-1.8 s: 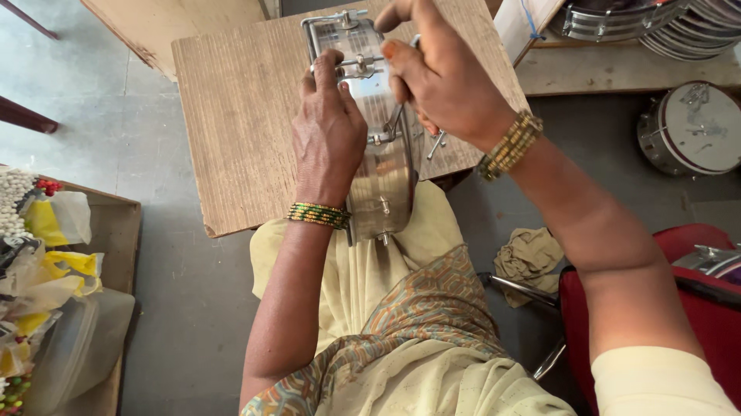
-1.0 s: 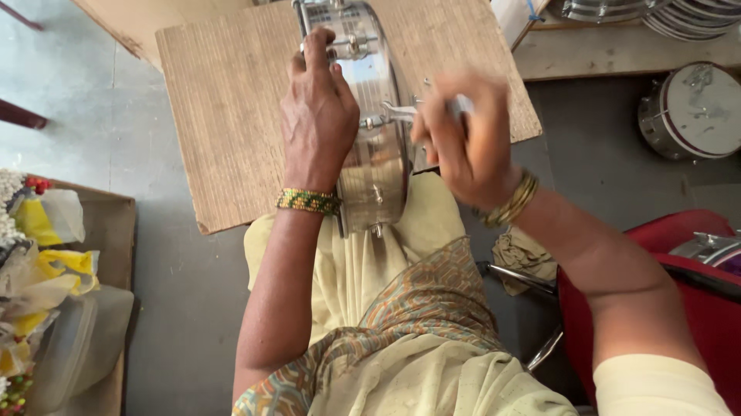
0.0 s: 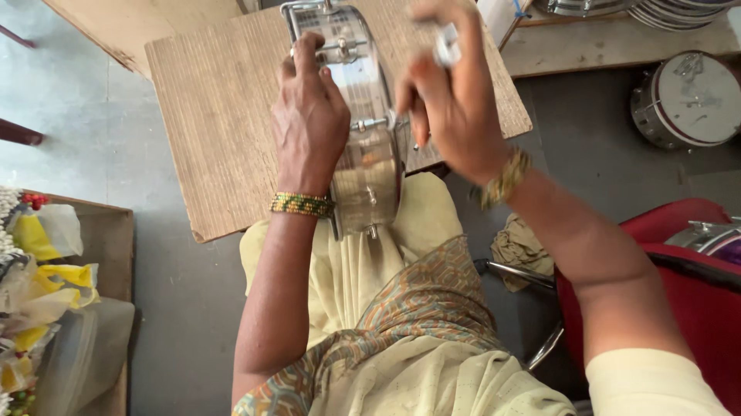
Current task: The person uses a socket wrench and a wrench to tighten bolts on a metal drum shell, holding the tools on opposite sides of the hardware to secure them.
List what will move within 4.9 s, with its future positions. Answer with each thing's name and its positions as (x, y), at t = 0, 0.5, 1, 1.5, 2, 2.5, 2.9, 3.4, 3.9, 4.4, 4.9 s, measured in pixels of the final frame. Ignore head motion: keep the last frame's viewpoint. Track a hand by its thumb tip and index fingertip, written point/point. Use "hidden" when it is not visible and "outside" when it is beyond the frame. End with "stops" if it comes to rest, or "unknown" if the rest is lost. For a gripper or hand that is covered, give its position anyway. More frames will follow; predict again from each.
metal drum shell: (357, 119) (363, 116) (359, 113) (356, 115) (351, 114) (351, 114) (349, 115) (351, 119) (349, 122) (343, 121) (341, 122)
steel wrench: (424, 79) (378, 69) (378, 78) (421, 75) (373, 138) (383, 66) (388, 121) (437, 111) (375, 133) (366, 169) (366, 136)
left hand: (320, 70)/(317, 35) (336, 71)/(331, 31) (332, 66)/(330, 28) (327, 68)/(325, 29) (318, 64)/(316, 25) (317, 68)/(312, 28) (321, 67)/(321, 27) (323, 66)/(316, 27) (324, 71)/(316, 32) (310, 66)/(303, 30) (316, 71)/(305, 32)
right hand: (419, 68)/(420, 38) (354, 26)/(355, 26) (364, 40)/(365, 26) (425, 52)/(422, 21) (374, 155)/(374, 146) (375, 31)/(370, 15) (372, 104)/(381, 70) (430, 116)/(415, 123) (385, 136)/(380, 112) (394, 185)/(364, 146) (379, 136)/(375, 113)

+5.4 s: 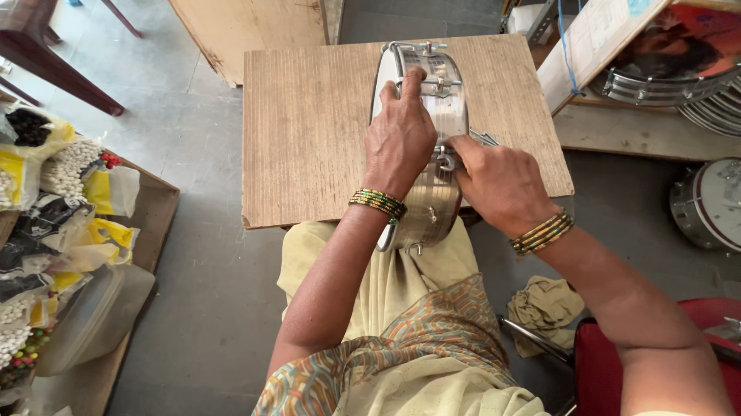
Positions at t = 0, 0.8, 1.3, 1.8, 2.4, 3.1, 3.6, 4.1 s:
steel wrench: (447, 159) (445, 156) (440, 153) (436, 162) (431, 180) (456, 150) stops
left hand: (417, 103)/(417, 70) (412, 101)/(414, 68) (409, 100)/(408, 67) (405, 98)/(406, 66) (394, 98)/(391, 63) (401, 100)/(401, 65) stops
right hand: (458, 166)/(457, 144) (458, 164)/(454, 145) (451, 158)/(447, 140) (455, 174)/(445, 125) (449, 207)/(442, 144) (458, 158)/(449, 124) (459, 156)/(453, 136) (454, 155)/(455, 134)

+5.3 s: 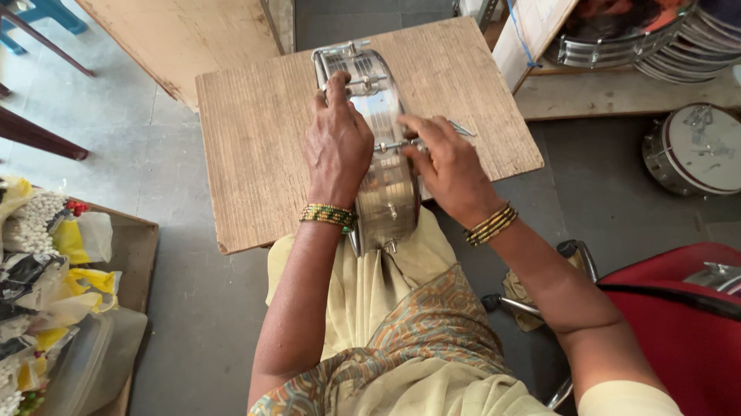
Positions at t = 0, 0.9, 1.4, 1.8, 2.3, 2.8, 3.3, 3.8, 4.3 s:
steel wrench: (412, 143) (408, 127) (388, 107) (386, 117) (388, 117) (392, 122) (402, 127) (404, 117) (403, 105)
left hand: (347, 103)/(343, 70) (358, 135)/(349, 123) (336, 126)/(329, 123) (329, 142)/(323, 142) (330, 139)/(323, 141) (351, 154)/(321, 132) (342, 155)/(334, 126) (343, 153)/(341, 118) (346, 157)/(349, 116)
right hand: (408, 148)/(403, 123) (404, 136)/(403, 120) (381, 119)/(373, 101) (379, 130)/(381, 113) (383, 130)/(376, 102) (390, 130)/(385, 110) (403, 130)/(400, 115) (404, 123)/(401, 112) (402, 107)/(402, 97)

